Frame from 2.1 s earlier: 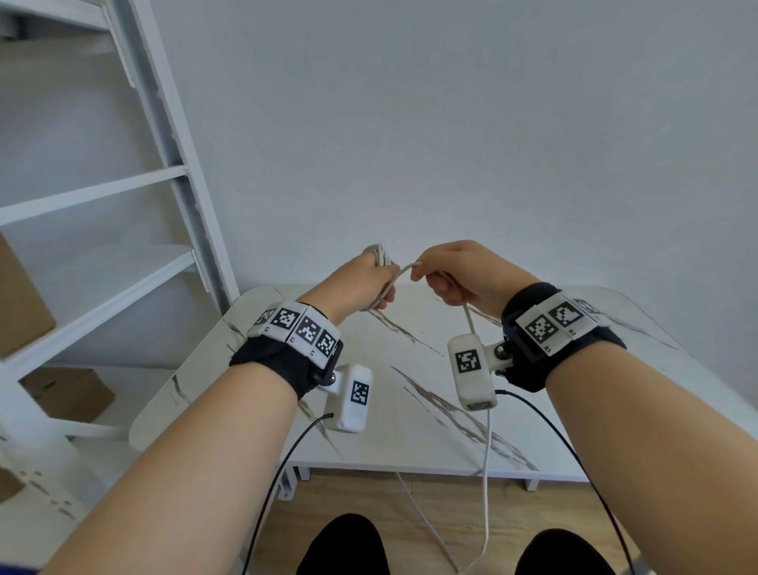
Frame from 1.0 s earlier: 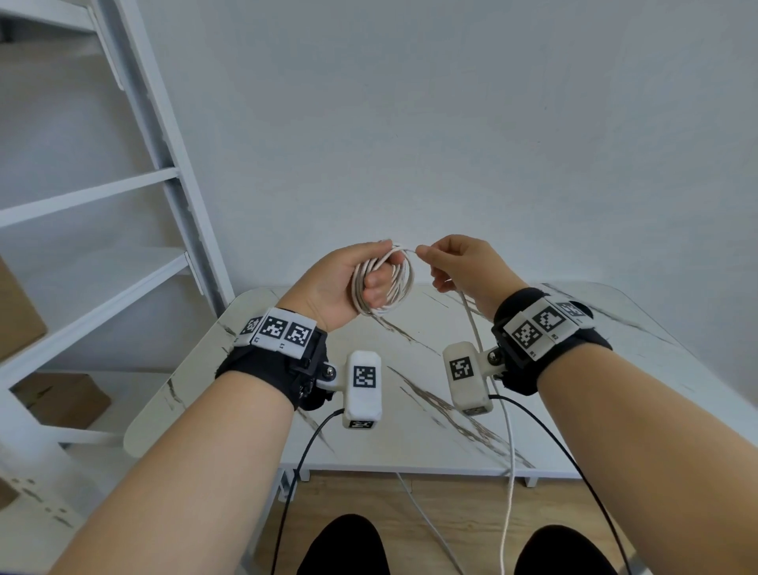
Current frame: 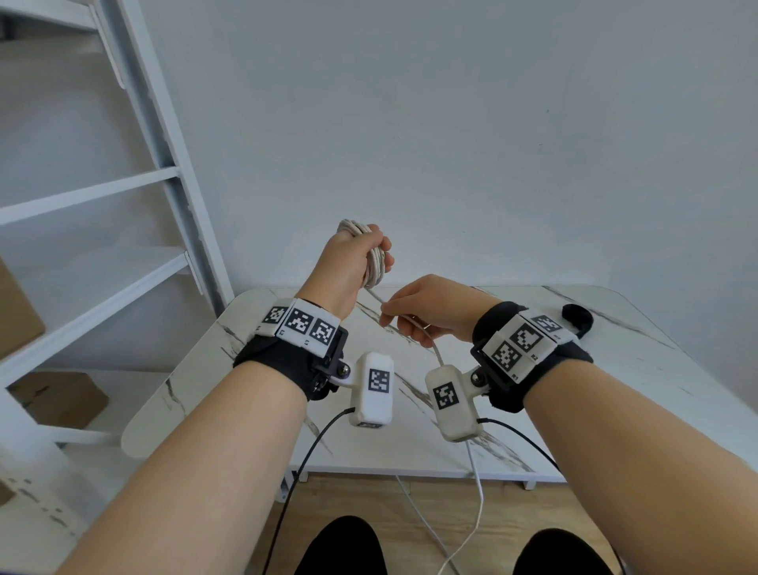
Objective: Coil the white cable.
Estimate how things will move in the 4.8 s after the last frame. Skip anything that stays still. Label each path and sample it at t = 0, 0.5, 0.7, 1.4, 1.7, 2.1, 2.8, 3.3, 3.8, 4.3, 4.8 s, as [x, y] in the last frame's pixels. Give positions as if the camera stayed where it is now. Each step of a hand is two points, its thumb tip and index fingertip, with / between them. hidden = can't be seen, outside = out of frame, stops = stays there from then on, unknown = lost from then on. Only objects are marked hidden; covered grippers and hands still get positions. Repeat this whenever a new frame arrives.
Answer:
white cable: [371, 255] [347, 246] [347, 263] [382, 292] [385, 286] [369, 259] [362, 265] [326, 252] [358, 270] [377, 293] [376, 295]
left hand: [378, 236]/[379, 233] [367, 264]/[366, 257] [359, 274]/[362, 270] [399, 252]/[407, 293] [393, 249]/[397, 277] [357, 222]/[369, 241] [353, 233]/[362, 238] [345, 255]/[350, 265] [370, 275]/[372, 282] [384, 268]/[391, 307] [383, 258]/[383, 288]
right hand: [384, 309]/[385, 329] [387, 290]/[395, 298] [408, 262]/[408, 269] [430, 235]/[431, 243] [429, 252]/[427, 264] [423, 275]/[420, 286] [385, 307]/[387, 328] [376, 305]/[382, 319] [396, 271]/[402, 279] [412, 257]/[414, 259] [428, 270]/[419, 267]

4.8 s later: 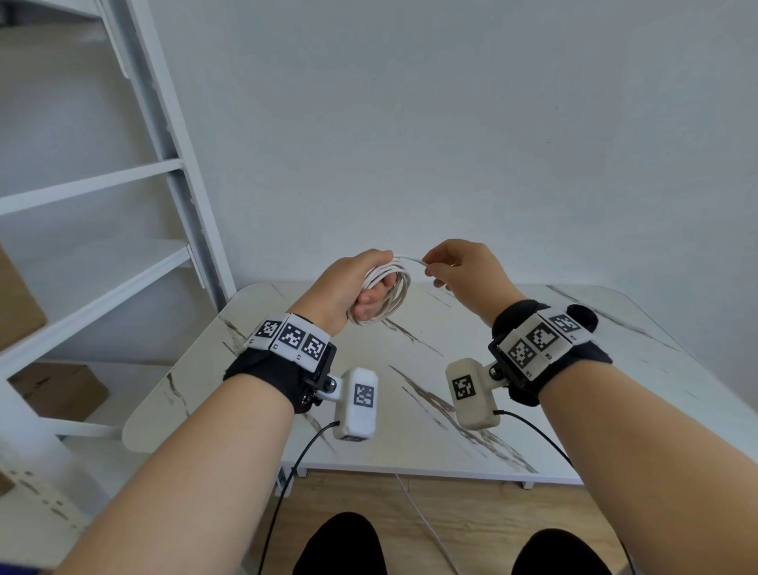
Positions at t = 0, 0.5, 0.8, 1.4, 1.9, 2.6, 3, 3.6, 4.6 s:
white cable: [381, 292] [378, 274] [377, 271] [377, 273] [387, 278] [394, 277] [398, 283] [394, 276] [402, 290]
left hand: [389, 255]/[388, 285] [369, 236]/[374, 263] [364, 234]/[369, 257] [365, 236]/[369, 260] [377, 232]/[381, 264] [371, 232]/[384, 265] [375, 233]/[397, 267] [383, 241]/[390, 261] [393, 275]/[400, 273]
right hand: [434, 268]/[424, 265] [416, 277]/[411, 276] [410, 277]/[405, 276] [398, 284]/[389, 281] [404, 282]/[398, 289] [405, 276]/[409, 286] [410, 277]/[418, 288] [408, 286]/[406, 290] [421, 291]/[419, 284]

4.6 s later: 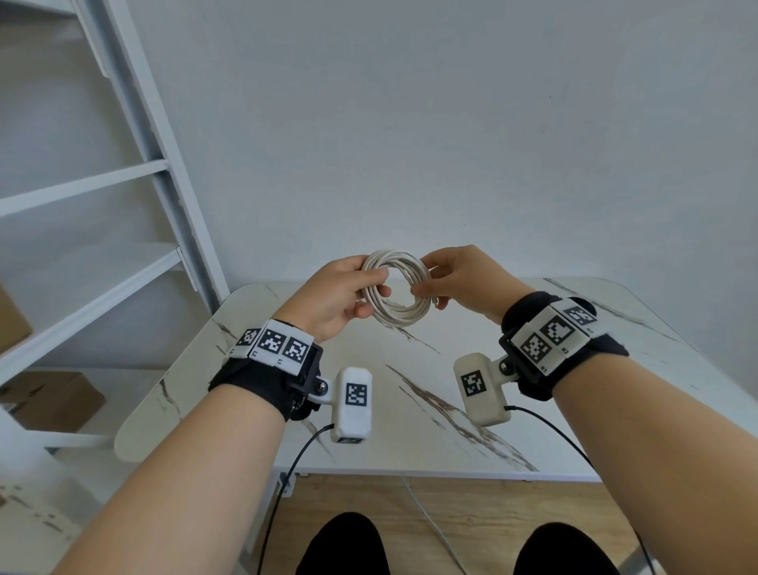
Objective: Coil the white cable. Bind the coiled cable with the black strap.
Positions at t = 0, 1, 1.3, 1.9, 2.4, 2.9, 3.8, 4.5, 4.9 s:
white cable: [396, 288] [399, 291] [401, 289] [448, 290] [481, 298] [467, 293] [428, 290] [430, 296] [426, 287]
black strap: [585, 305] [585, 305] [585, 305] [585, 305] [583, 325] [580, 314] [513, 337] [504, 337] [483, 338]
left hand: [387, 273]/[393, 272] [389, 256]/[393, 270] [392, 254]/[394, 267] [442, 253]/[446, 269] [477, 262]/[477, 280] [461, 258]/[463, 276] [422, 251]/[419, 269] [429, 257]/[423, 276] [416, 250]/[418, 267]
right hand: [416, 289]/[413, 281] [416, 292]/[408, 276] [436, 259]/[427, 263] [536, 289]/[523, 287] [553, 333]/[550, 325] [547, 312]/[547, 318] [453, 297]/[458, 293] [449, 299]/[453, 292] [448, 295]/[460, 301]

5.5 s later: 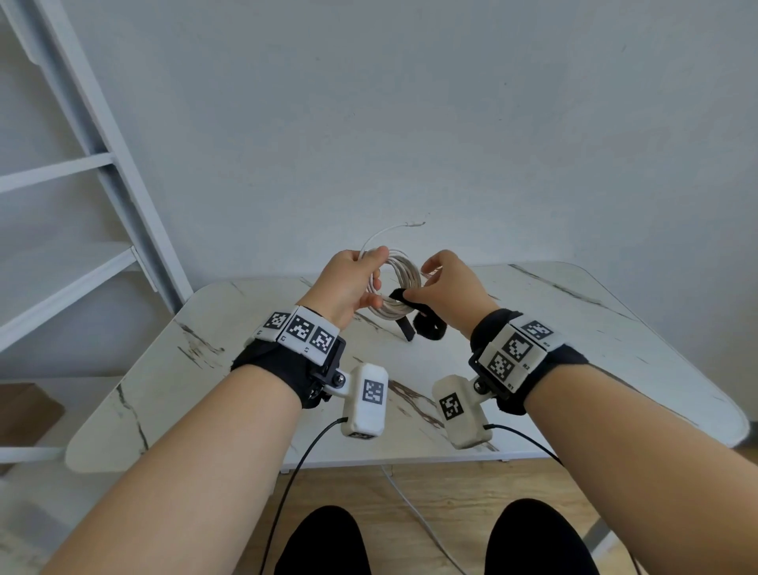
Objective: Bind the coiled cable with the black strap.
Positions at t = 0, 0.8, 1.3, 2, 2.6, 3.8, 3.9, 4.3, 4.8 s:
white cable: [392, 285] [405, 286] [402, 286] [401, 288] [405, 287] [402, 290] [401, 292] [409, 310] [401, 304]
black strap: [424, 315] [445, 311] [440, 305] [439, 314] [441, 318] [434, 307] [434, 308] [419, 323] [414, 320]
left hand: [385, 247]/[382, 262] [399, 250]/[399, 264] [394, 250]/[398, 265] [396, 253]/[397, 268] [403, 250]/[403, 263] [395, 256]/[392, 270] [395, 256]/[393, 272] [413, 276]/[407, 291] [404, 271]/[400, 286]
right hand: [405, 290]/[423, 272] [417, 299]/[409, 287] [418, 301]/[407, 267] [412, 304]/[405, 283] [414, 300]/[415, 299] [410, 299]/[408, 279] [407, 292]/[409, 279] [448, 254]/[428, 227] [433, 256]/[419, 253]

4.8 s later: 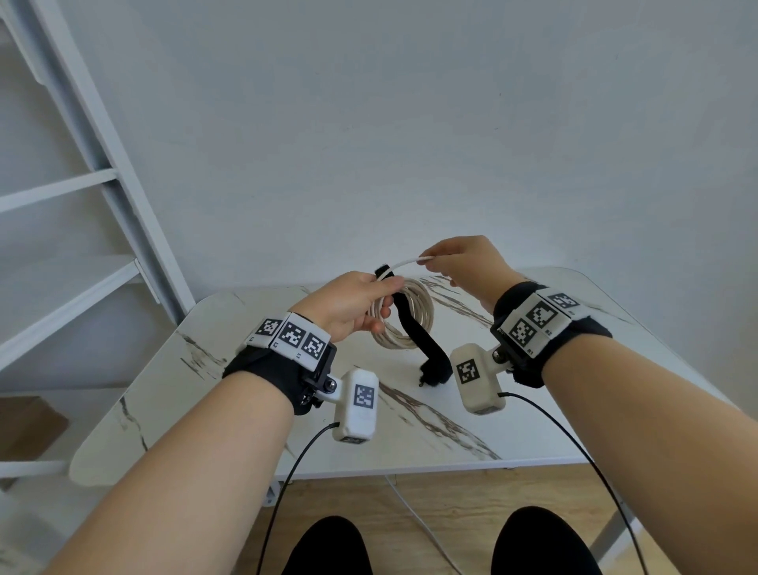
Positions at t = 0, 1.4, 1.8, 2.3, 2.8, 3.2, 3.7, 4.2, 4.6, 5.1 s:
white cable: [402, 313] [400, 315] [405, 317] [407, 322] [398, 306] [385, 296] [370, 284] [385, 305] [398, 301] [394, 300]
black strap: [415, 328] [407, 325] [412, 326] [411, 327] [406, 314] [394, 302] [377, 281] [400, 271] stops
left hand: [403, 280]/[400, 295] [408, 282]/[405, 294] [413, 285]/[410, 299] [411, 286]/[408, 301] [390, 258]/[387, 281] [373, 255]/[373, 270] [352, 246]/[353, 262] [383, 260]/[385, 275] [387, 252]/[385, 272] [394, 269]/[397, 271]
right hand: [432, 264]/[419, 262] [410, 263]/[407, 259] [420, 264]/[417, 270] [424, 244]/[423, 253] [417, 263]/[419, 282] [448, 254]/[450, 261] [394, 296]/[403, 303] [420, 239]/[417, 242] [407, 264]/[407, 274] [408, 283]/[407, 283]

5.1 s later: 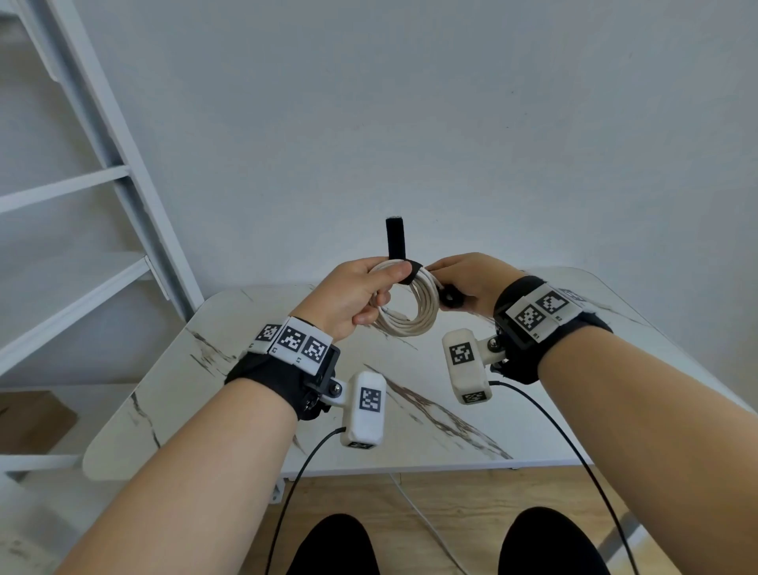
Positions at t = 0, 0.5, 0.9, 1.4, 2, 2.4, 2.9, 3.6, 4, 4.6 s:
white cable: [405, 299] [389, 297] [382, 294] [383, 306] [381, 302] [382, 293] [388, 303] [418, 304] [420, 304] [406, 297]
black strap: [409, 268] [385, 268] [381, 269] [392, 274] [385, 281] [399, 279] [407, 285] [425, 278] [425, 278] [408, 270]
left hand: [406, 267]/[408, 269] [387, 260]/[386, 268] [384, 252]/[380, 265] [400, 264]/[395, 277] [399, 264]/[393, 275] [397, 258]/[391, 268] [397, 271]/[394, 279] [416, 266]/[420, 278] [417, 261]/[423, 267] [399, 252]/[405, 265]
right hand: [419, 281]/[417, 282] [439, 266]/[430, 259] [399, 284]/[387, 285] [409, 304]/[392, 289] [395, 294]/[402, 305] [425, 287]/[425, 281] [453, 257]/[434, 261] [411, 300]/[417, 298] [413, 307]/[424, 306] [446, 275]/[439, 273]

